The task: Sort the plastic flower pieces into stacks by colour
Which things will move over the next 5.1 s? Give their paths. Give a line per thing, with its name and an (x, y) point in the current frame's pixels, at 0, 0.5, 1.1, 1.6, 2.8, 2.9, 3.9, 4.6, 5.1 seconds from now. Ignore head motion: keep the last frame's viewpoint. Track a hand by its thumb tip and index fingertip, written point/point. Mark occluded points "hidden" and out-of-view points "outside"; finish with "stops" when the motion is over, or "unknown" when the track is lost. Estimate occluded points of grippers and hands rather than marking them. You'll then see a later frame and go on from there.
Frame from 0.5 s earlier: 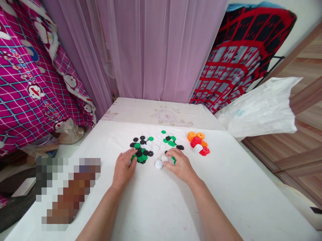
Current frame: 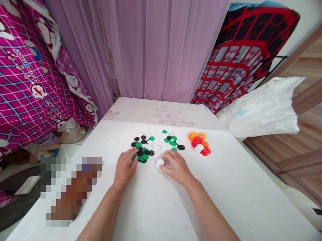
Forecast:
white flower piece: hidden hidden (164, 146) (164, 157) hidden hidden hidden hidden hidden
white flower piece: hidden hidden hidden hidden (158, 148) (158, 148) (164, 150) (164, 150) (167, 152)
left hand: (136, 156)/(139, 150) (136, 157)/(139, 150) (136, 156)/(139, 151) (136, 157)/(139, 151) (136, 157)/(139, 151) (136, 157)/(139, 151) (151, 156)/(147, 143) (141, 156)/(133, 145) (135, 156)/(133, 146)
right hand: (163, 165)/(161, 161) (163, 167)/(158, 162) (164, 148)/(164, 145) (165, 160)/(164, 157) (158, 151)/(157, 148) (159, 151)/(157, 149) (164, 153)/(162, 147) (165, 153)/(162, 150) (170, 151)/(167, 149)

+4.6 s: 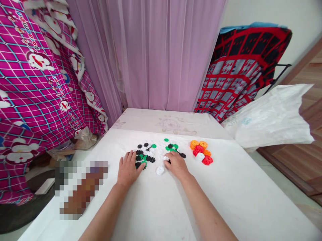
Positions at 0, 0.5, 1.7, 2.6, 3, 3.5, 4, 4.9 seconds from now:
white flower piece: (166, 158) (168, 159) (167, 168) (161, 168) hidden hidden hidden hidden
large pile of black and green flower pieces: (143, 158) (143, 158) (140, 158) (141, 158) (141, 158) (141, 158) (138, 159) (133, 160)
left hand: (143, 163)/(137, 151) (137, 162)/(137, 153) (136, 162)/(135, 154) (136, 162)/(136, 154) (135, 162)/(136, 154) (135, 162)/(136, 154) (148, 167)/(149, 157) (148, 162)/(146, 159)
right hand: (166, 161)/(164, 158) (170, 158)/(168, 156) (171, 177)/(164, 167) (164, 173)/(159, 167) (169, 175)/(163, 168) (170, 174)/(166, 174) (171, 170)/(166, 169) (171, 170)/(167, 169)

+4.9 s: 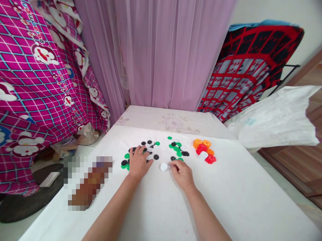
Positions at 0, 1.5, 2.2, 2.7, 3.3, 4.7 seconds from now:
white flower piece: hidden (154, 171) (153, 172) (152, 174) (145, 174) (143, 164)
left hand: (151, 159)/(150, 155) (136, 159)/(137, 153) (137, 160)/(138, 153) (137, 160)/(138, 153) (125, 155)/(128, 149) (120, 149)/(129, 145)
right hand: (174, 167)/(170, 166) (154, 175)/(155, 172) (155, 175)/(154, 174) (154, 175)/(152, 174) (146, 177)/(143, 176) (143, 165)/(141, 165)

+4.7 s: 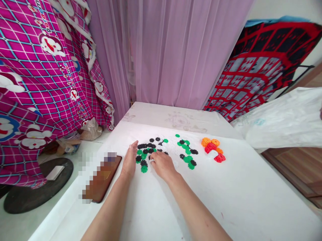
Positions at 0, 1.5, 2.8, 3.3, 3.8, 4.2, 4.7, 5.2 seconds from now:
white flower piece: (152, 161) (174, 162) hidden hidden hidden hidden hidden hidden
white flower piece: hidden hidden (179, 155) (174, 161) hidden hidden hidden hidden
white flower piece: hidden hidden hidden hidden (174, 150) (176, 153) (175, 160) (174, 163)
left hand: (130, 145)/(138, 141) (135, 145)/(140, 142) (144, 152)/(144, 147) stops
right hand: (153, 161)/(150, 161) (179, 162)/(177, 163) (179, 158)/(179, 154) (175, 166)/(174, 161) (173, 153)/(175, 151) (176, 155)/(177, 153) (177, 164)/(177, 160) (177, 169)/(168, 161)

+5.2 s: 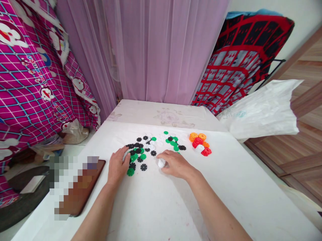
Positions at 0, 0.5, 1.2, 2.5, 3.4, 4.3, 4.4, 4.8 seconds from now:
right hand: (165, 168)/(156, 160) (163, 166)/(158, 162) (161, 167)/(157, 163) (164, 149)/(164, 148) (177, 162)/(171, 161) (165, 171)/(166, 152) (163, 170)/(165, 152) (162, 167)/(164, 151)

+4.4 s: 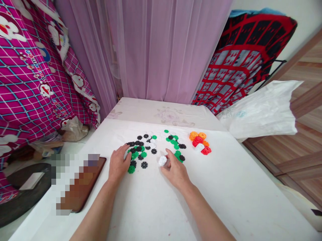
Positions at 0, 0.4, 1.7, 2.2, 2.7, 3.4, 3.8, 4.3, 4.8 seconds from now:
stack of white flower pieces: (163, 161) (162, 160) (205, 155) stops
large pile of black and green flower pieces: (137, 152) (137, 152) (137, 152) (137, 152) (137, 152) (137, 152) (137, 152) (139, 152) (146, 148)
small pile of green and black flower pieces: (176, 146) (176, 146) (176, 146) (176, 146) (176, 146) (176, 146) (174, 145) (171, 147) (167, 145)
left hand: (129, 153)/(130, 146) (129, 153)/(130, 146) (129, 151)/(129, 146) (129, 151)/(128, 146) (129, 152)/(129, 146) (129, 152)/(130, 147) (129, 152)/(129, 146) (141, 147)/(135, 139) (152, 165)/(151, 147)
right hand: (163, 168)/(165, 150) (162, 165)/(164, 149) (201, 158)/(210, 149) (205, 164)/(199, 160) (205, 163)/(200, 158) (192, 163)/(187, 160) (176, 143)/(179, 136) (163, 137)/(163, 133) (167, 152)/(164, 145)

